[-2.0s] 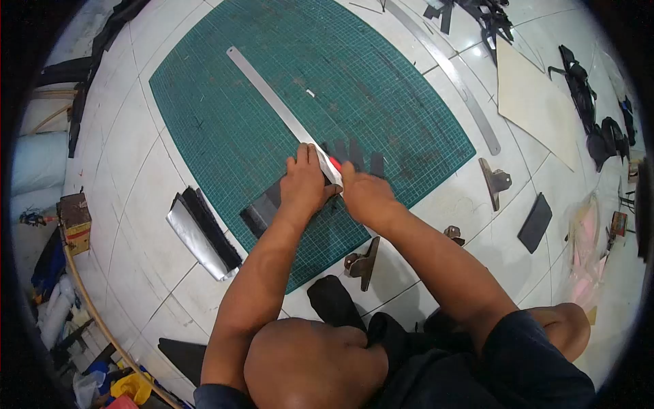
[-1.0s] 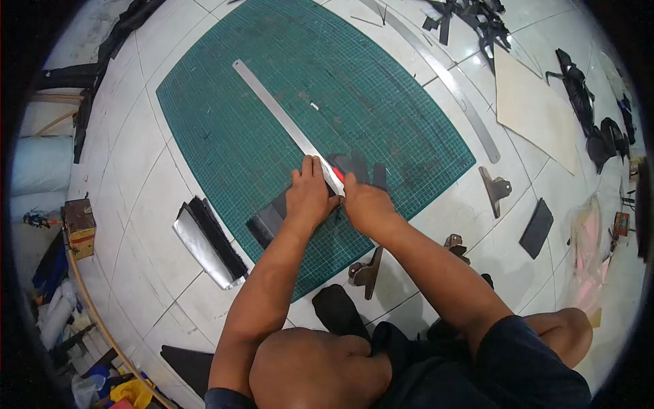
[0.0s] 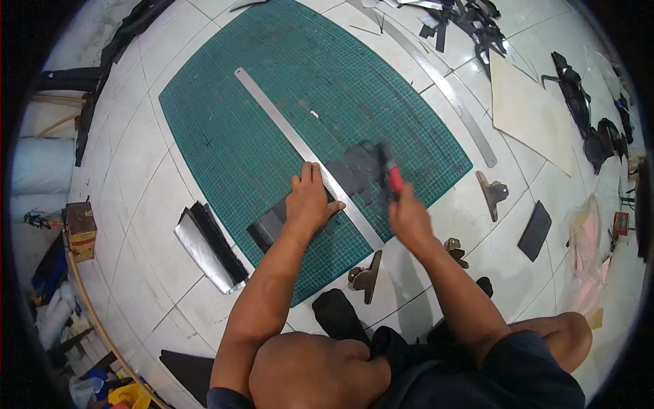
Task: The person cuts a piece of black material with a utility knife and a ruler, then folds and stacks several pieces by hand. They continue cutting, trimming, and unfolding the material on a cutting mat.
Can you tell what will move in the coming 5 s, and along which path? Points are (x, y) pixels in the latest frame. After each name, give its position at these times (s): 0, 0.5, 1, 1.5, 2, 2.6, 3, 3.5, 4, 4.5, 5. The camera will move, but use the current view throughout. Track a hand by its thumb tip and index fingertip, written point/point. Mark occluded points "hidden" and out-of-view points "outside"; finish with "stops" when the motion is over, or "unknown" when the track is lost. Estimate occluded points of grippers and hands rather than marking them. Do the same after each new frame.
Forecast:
red utility knife: (394, 178) (353, 172) (365, 153) (392, 134) (406, 147) (409, 164) stops
steel ruler: (308, 153) (308, 153) (308, 153) (308, 153) (308, 153) (289, 165) (260, 191) (251, 200) (256, 202) stops
stiff black rectangular template: (280, 211) (280, 211) (280, 211) (280, 211) (280, 211) (315, 180) (303, 203) (299, 208) (299, 210) (301, 209) (306, 181)
bunch of black and silver trimmed strips: (363, 169) (388, 156) (461, 120) stops
left hand: (341, 207)/(314, 165) (339, 207)/(312, 166) (341, 208)/(320, 163) (342, 212)/(321, 167) (331, 218)/(315, 173) (324, 220)/(302, 173) (299, 245)/(273, 201) (291, 254)/(261, 209) stops
right hand: (393, 201)/(401, 191) (351, 194)/(355, 179) (363, 162)/(364, 156) (386, 151)/(396, 143) (396, 174)/(406, 152) (325, 201)/(320, 188) (317, 206)/(306, 192) (312, 218)/(308, 199) (310, 218)/(289, 203) (311, 217)/(290, 203) (319, 188)/(300, 168)

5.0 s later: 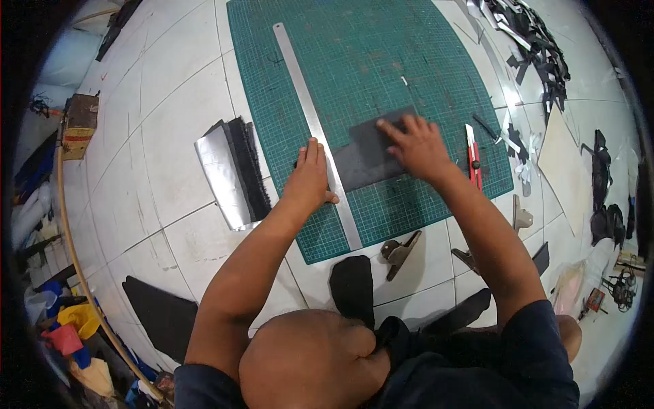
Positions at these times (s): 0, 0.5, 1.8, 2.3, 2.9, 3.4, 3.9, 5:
red utility knife: (474, 158) (480, 155) (357, 221) (346, 152) (341, 175) (345, 190) (360, 197) (340, 172)
stiff black rectangular template: (382, 138) (397, 128) stops
right hand: (393, 149)/(383, 123) (467, 161)/(482, 156) (364, 245)/(368, 237) (342, 173)/(350, 161) (337, 201)/(350, 191) (350, 217)/(356, 206) (362, 228)/(372, 215) (337, 198)/(349, 189)

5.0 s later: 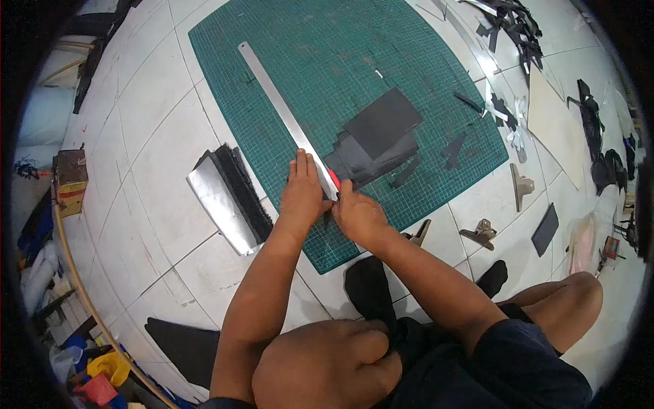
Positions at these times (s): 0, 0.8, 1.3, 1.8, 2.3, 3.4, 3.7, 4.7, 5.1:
red utility knife: (334, 179) (375, 202) (412, 91) (483, 113) (452, 174) (466, 136) (472, 151) stops
stiff black rectangular template: (383, 123) (383, 123) (378, 124) (446, 88) stops
stack of black fabric sheets: (366, 162) (366, 162) (380, 161) (389, 143) (382, 147) (408, 152) (418, 155) (415, 158) (417, 160)
left hand: (330, 206)/(307, 154) (336, 208)/(308, 153) (364, 164)/(343, 131) (378, 148)/(359, 116) (374, 163)/(357, 133) (385, 157)/(382, 145) (399, 169)/(399, 156) (395, 163)/(390, 152) (392, 160)/(388, 148)
right hand: (335, 205)/(346, 194) (383, 228)/(392, 217) (400, 119)/(422, 102) (468, 117)/(483, 120) (455, 192)/(455, 172) (463, 156)/(474, 135) (423, 160)/(425, 129) (430, 163)/(430, 151) (430, 166)/(440, 148)

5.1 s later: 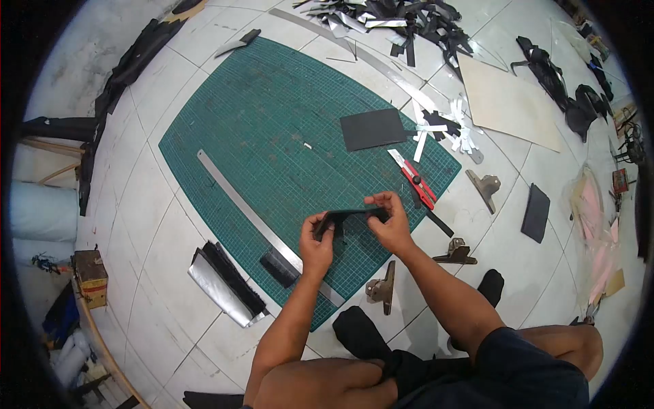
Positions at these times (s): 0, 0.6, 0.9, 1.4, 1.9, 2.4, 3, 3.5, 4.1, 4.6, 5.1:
stack of black fabric sheets: (350, 217) (344, 210) (370, 230) (544, 179) (568, 228) (564, 232) (547, 214) (546, 216) (540, 221) (542, 222) (541, 198)
stack of black fabric rectangles: (535, 213) (535, 213) (535, 213) (535, 213) (535, 213) (537, 213) (530, 201) (541, 214) (536, 220) (538, 224) (538, 199)
left hand: (331, 223)/(325, 214) (327, 215)/(321, 209) (349, 228)/(347, 223) (379, 248)/(377, 233) (466, 213)/(456, 197) (534, 210)/(523, 197) (529, 208)/(528, 201) (545, 200)/(547, 182) (539, 203)/(542, 193) (544, 206)/(544, 201) (538, 191)/(536, 182)
right hand: (368, 216)/(373, 195) (361, 210)/(369, 193) (392, 223)/(389, 212) (562, 191)/(558, 182) (567, 245)/(566, 244) (564, 248)/(564, 247) (551, 227)/(549, 227) (547, 235)/(543, 243) (539, 241)/(536, 246) (544, 239)/(551, 247) (544, 213)/(546, 209)

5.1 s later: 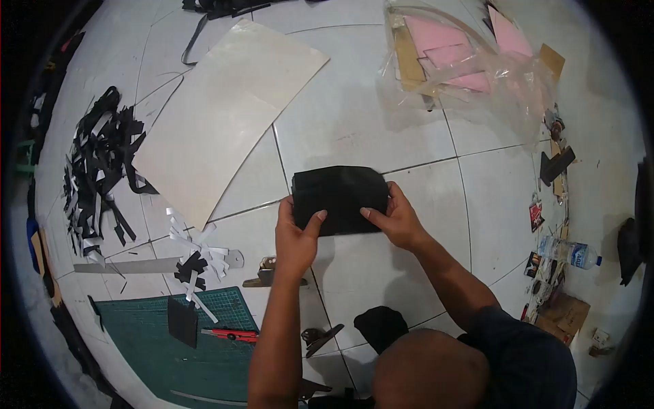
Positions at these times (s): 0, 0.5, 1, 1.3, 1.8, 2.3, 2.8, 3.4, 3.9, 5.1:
stack of black fabric sheets: (340, 199) (345, 209) (343, 209) (343, 198) (340, 203) (329, 205) (332, 181) (336, 183) (366, 205) (370, 250)
stack of black fabric rectangles: (340, 199) (345, 205) (344, 206) (343, 195) (341, 200) (330, 202) (333, 179) (337, 181) (367, 203) (373, 249)
left hand: (322, 210)/(310, 198) (328, 218)/(311, 204) (326, 216)/(308, 199) (323, 213)/(312, 201) (328, 211)/(308, 196) (326, 212)/(307, 195) (322, 197)/(310, 191) (325, 186)/(314, 176) (354, 209)/(341, 196) (360, 251)/(359, 245)
right hand: (364, 211)/(368, 187) (361, 213)/(374, 193) (360, 209)/(375, 184) (361, 202)/(366, 185) (353, 210)/(374, 179) (334, 224)/(339, 187) (364, 179)/(371, 136) (359, 177)/(369, 141) (387, 205)/(396, 177) (395, 257)/(400, 247)

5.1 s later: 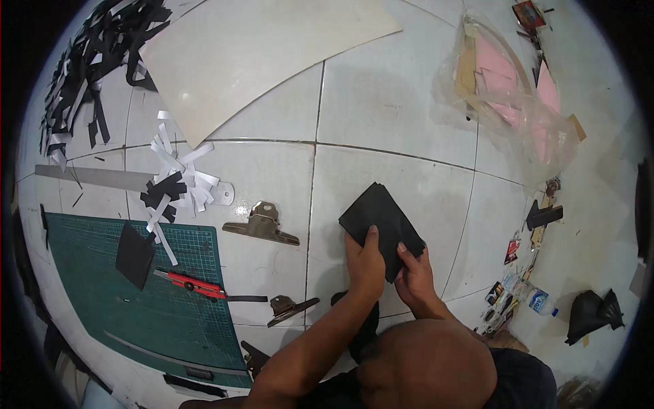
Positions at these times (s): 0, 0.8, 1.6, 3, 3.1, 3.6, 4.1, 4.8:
steel ruler: (172, 360) (172, 360) (172, 360) (172, 360) (172, 360) (172, 360) (152, 374) (135, 349)
stack of black fabric sheets: (381, 227) (363, 224) (362, 221) (404, 193) stops
stack of black fabric rectangles: (381, 227) (363, 224) (362, 217) (404, 193) stops
left hand: (370, 225)/(366, 219) (363, 236)/(367, 215) (363, 235)/(354, 216) (160, 407)/(157, 402) (167, 408)/(164, 405) (194, 380)/(191, 379) (196, 368)/(188, 370) (196, 372)/(186, 371)
right hand: (402, 243)/(405, 234) (394, 240)/(396, 212) (379, 235)/(382, 214) (353, 207)/(364, 164) (255, 309)/(240, 277) (212, 385)/(199, 368) (203, 364)/(191, 354) (207, 376)/(192, 366)

